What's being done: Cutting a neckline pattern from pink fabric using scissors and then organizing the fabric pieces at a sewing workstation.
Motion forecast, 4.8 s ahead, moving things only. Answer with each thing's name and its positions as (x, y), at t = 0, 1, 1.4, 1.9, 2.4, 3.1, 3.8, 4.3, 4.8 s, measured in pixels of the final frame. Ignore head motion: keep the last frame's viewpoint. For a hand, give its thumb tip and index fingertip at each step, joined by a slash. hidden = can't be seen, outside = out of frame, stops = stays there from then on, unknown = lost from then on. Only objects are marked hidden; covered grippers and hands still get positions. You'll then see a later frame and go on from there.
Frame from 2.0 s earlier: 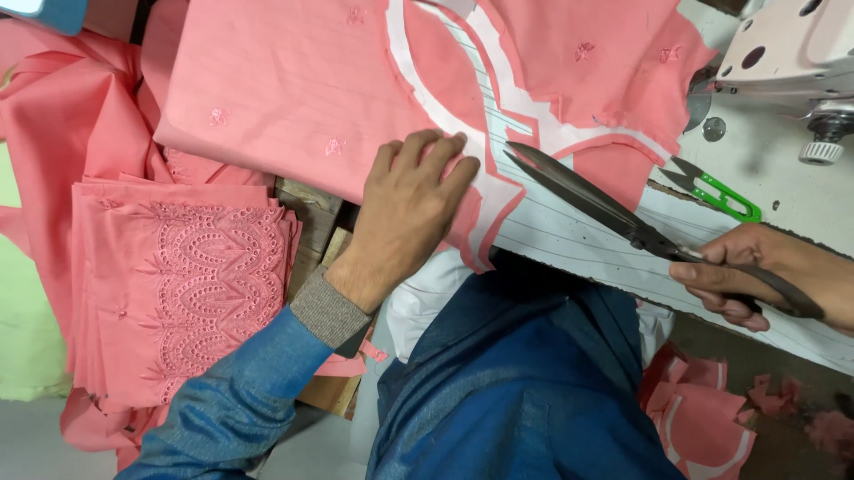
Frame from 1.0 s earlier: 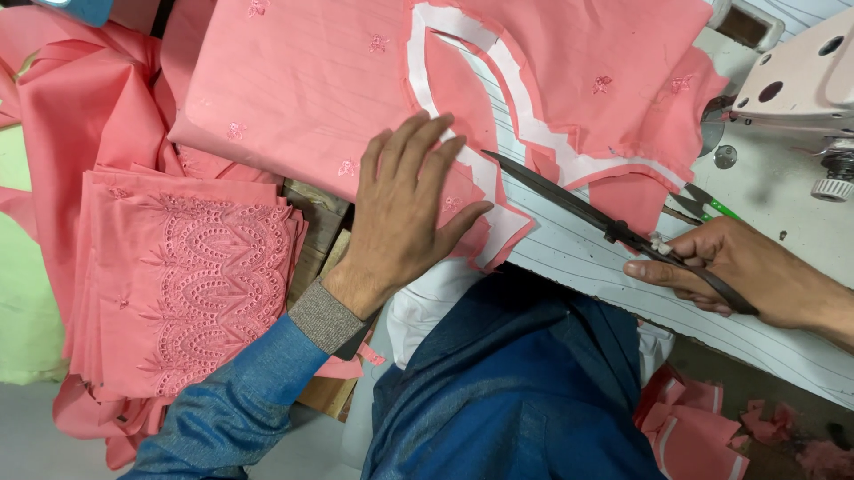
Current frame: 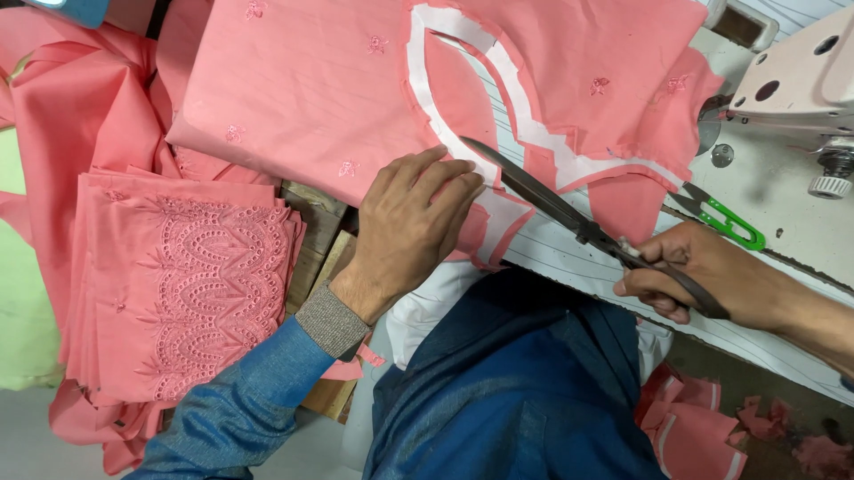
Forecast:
large black tailor's scissors: (591, 233) (559, 214) (553, 224) (543, 236) (532, 242) (533, 236) (526, 224) (510, 221) (509, 225)
pink garment panel with white neckline facing: (414, 96) (413, 104) (414, 105) (413, 107) (415, 106) (431, 110) (429, 120) stops
left hand: (474, 183)/(474, 181) (466, 188)/(476, 185) (457, 187)/(475, 184) (468, 193)/(472, 179) (471, 190)/(475, 178) (436, 104)/(432, 21) (435, 125)/(417, 48) stops
right hand: (613, 285)/(648, 306) (578, 257)/(596, 286) (566, 271)/(594, 294) (546, 284)/(574, 310) (533, 279)/(538, 304) (536, 274)/(533, 300) (525, 273)/(538, 297) (510, 270)/(514, 295) (506, 279)/(512, 303)

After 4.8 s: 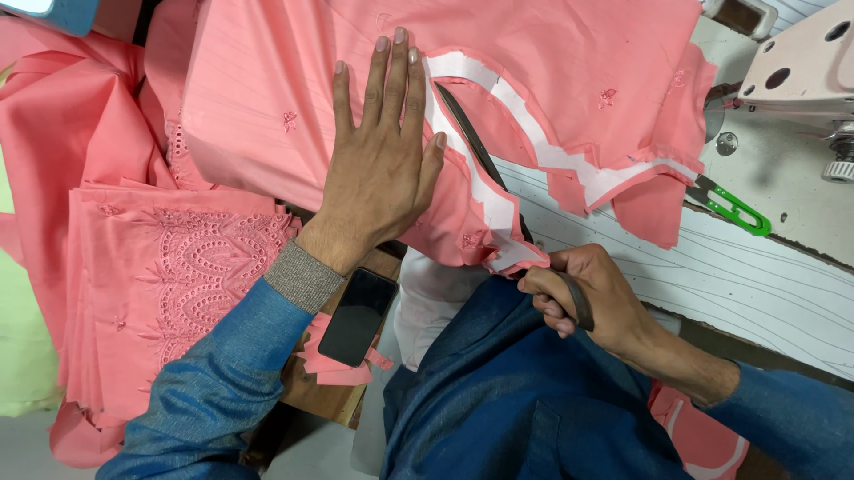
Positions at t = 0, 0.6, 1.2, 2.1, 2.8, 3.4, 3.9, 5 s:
large black tailor's scissors: (522, 224) (645, 249) (704, 255) (710, 259) (689, 259) (696, 258) (696, 241) (706, 284)
pink garment panel with white neckline facing: (435, 120) (451, 111) (470, 69) (457, 97) (458, 103) (463, 108) (467, 109) (458, 110)
left hand: (445, 133)/(420, 52) (446, 60)/outside (590, 141)/(550, 15) (568, 243)/(556, 229) (555, 235)/(557, 222) (551, 226)/(552, 221) (554, 225)/(556, 217) (557, 259)/(551, 240)
right hand: (521, 278)/(529, 302) (652, 298)/(679, 338) (707, 310)/(747, 341) (733, 296)/(799, 317) (701, 295)/(779, 304) (719, 292)/(781, 317) (704, 278)/(766, 305) (736, 321)/(809, 321)

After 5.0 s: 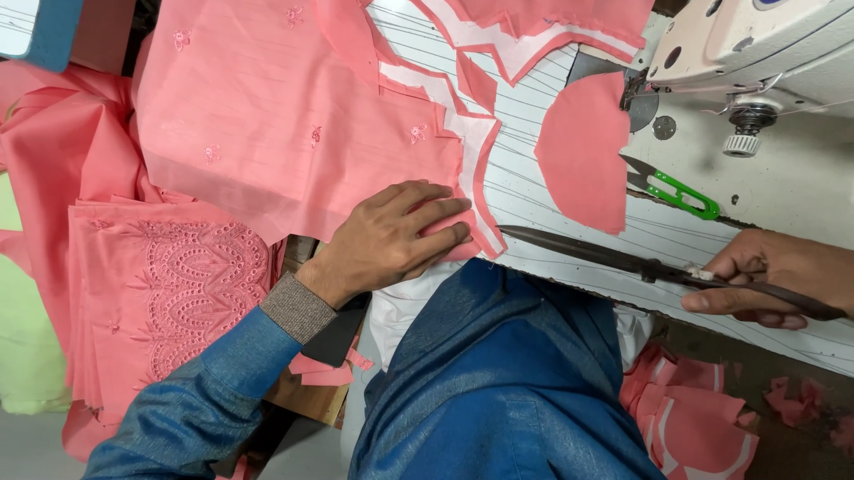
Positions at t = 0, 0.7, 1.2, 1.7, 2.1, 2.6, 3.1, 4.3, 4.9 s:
large black tailor's scissors: (653, 269) (638, 256) (663, 243) (609, 253) (560, 250) (555, 252) (549, 257) (543, 261) (739, 278)
pink garment panel with white neckline facing: (351, 107) (350, 111) (347, 118) (360, 101) (359, 104) (358, 101) (355, 99) (348, 95) (361, 93)
left hand: (465, 244)/(460, 227) (466, 241)/(458, 229) (479, 257)/(449, 237) (501, 96)/(499, 86) (466, 133)/(479, 114) (473, 128)/(499, 95) (473, 133)/(497, 96) (480, 117)/(489, 104) (570, 266)/(593, 206)
right hand: (682, 306)/(754, 302) (658, 294)/(745, 294) (685, 282)/(737, 309) (619, 284)/(637, 345) (561, 285)/(573, 342) (553, 285)/(571, 344) (543, 292)/(563, 347) (538, 295)/(549, 351) (730, 322)/(767, 351)

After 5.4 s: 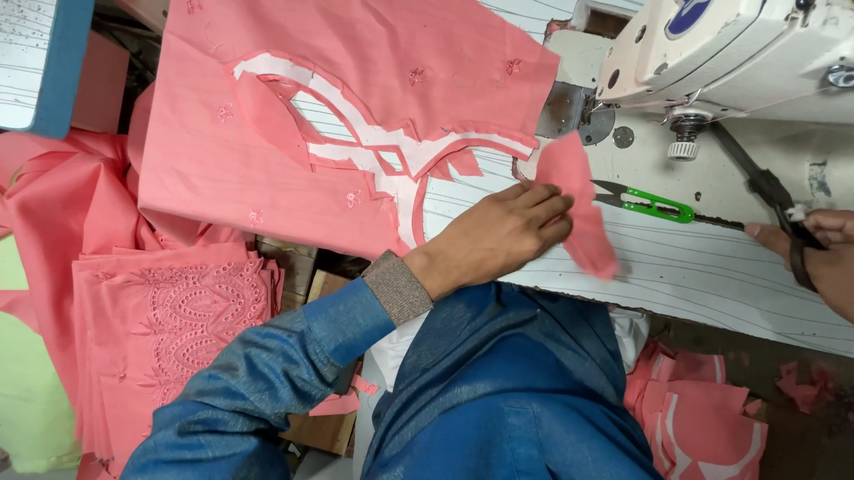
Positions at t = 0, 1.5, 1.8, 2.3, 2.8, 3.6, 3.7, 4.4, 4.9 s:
large black tailor's scissors: (767, 187) outside stops
pink garment panel with white neckline facing: (340, 131) (355, 133) (351, 147) (376, 172) (361, 185) (377, 174) (375, 159) (372, 145) (400, 216)
left hand: (549, 230)/(561, 222) (365, 123)/(367, 61) (431, 153)/(372, 161) (447, 130)/(442, 23) (452, 176)/(418, 102) outside (557, 169)/(497, 163) (387, 4)/outside (474, 264)/(468, 278)
right hand: (749, 231)/(808, 258) (463, 233)/(471, 234) (571, 201)/(577, 182) (664, 160)/(701, 166) (495, 207)/(514, 168) (552, 222)/(568, 207) (547, 207)/(543, 212) (510, 213)/(449, 257) (640, 280)/(656, 314)

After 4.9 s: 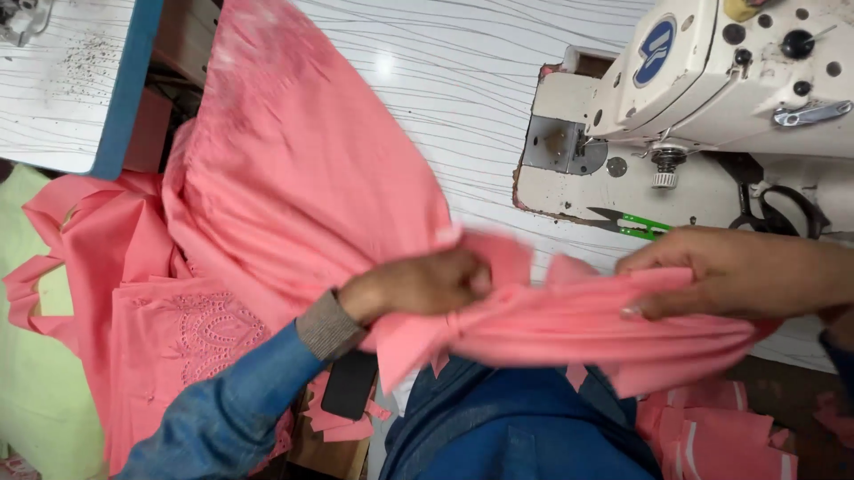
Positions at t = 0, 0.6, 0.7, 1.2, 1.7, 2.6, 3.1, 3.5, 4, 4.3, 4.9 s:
pink garment panel with white neckline facing: (407, 247) (469, 219) (461, 222) (461, 228) (475, 225) (490, 239) (486, 235) (483, 240) (480, 226) (478, 237) (487, 226)
left hand: (475, 290)/(470, 303) (382, 111)/(424, 102) (371, 92)/(427, 92) (376, 123)/(353, 139) (464, 114)/(493, 54) (542, 191)/(543, 145) (528, 169)/(525, 127) (535, 190)/(505, 192) (393, 82)/(358, 109) (505, 110)/(514, 111) (496, 124)/(491, 116)
right hand: (628, 304)/(647, 336) (545, 281)/(561, 145) (558, 232)/(547, 102) (483, 144)/(487, 122) (498, 165)/(477, 110) (563, 116)/(561, 124) (542, 120)/(562, 104) (570, 138)/(552, 122) (585, 114)/(570, 124) (525, 166)/(520, 123) (543, 111)/(542, 97)

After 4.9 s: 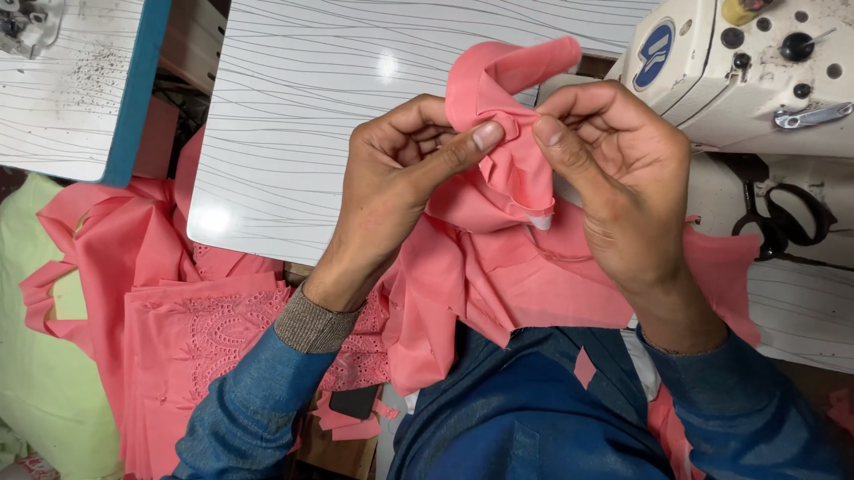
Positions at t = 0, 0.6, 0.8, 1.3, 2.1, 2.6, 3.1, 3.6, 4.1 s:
pink garment panel with white neckline facing: (487, 240) (488, 242) (487, 242) (485, 245) (477, 250) (476, 253) stops
left hand: (494, 142)/(489, 133) (511, 159)/(537, 132) (486, 151)/(513, 123) (498, 163)/(517, 132) (478, 171)/(510, 142) (494, 174)/(492, 145) (477, 171)/(483, 150) (481, 187)/(459, 157) (481, 159)/(452, 69)
right hand: (541, 126)/(540, 111) (539, 116)/(537, 107) (529, 126)/(520, 119) (538, 131)/(525, 123) (503, 143)/(497, 139) (519, 138)/(521, 134) (499, 149)/(538, 129) (519, 135)/(542, 101) (508, 191)/(493, 158)

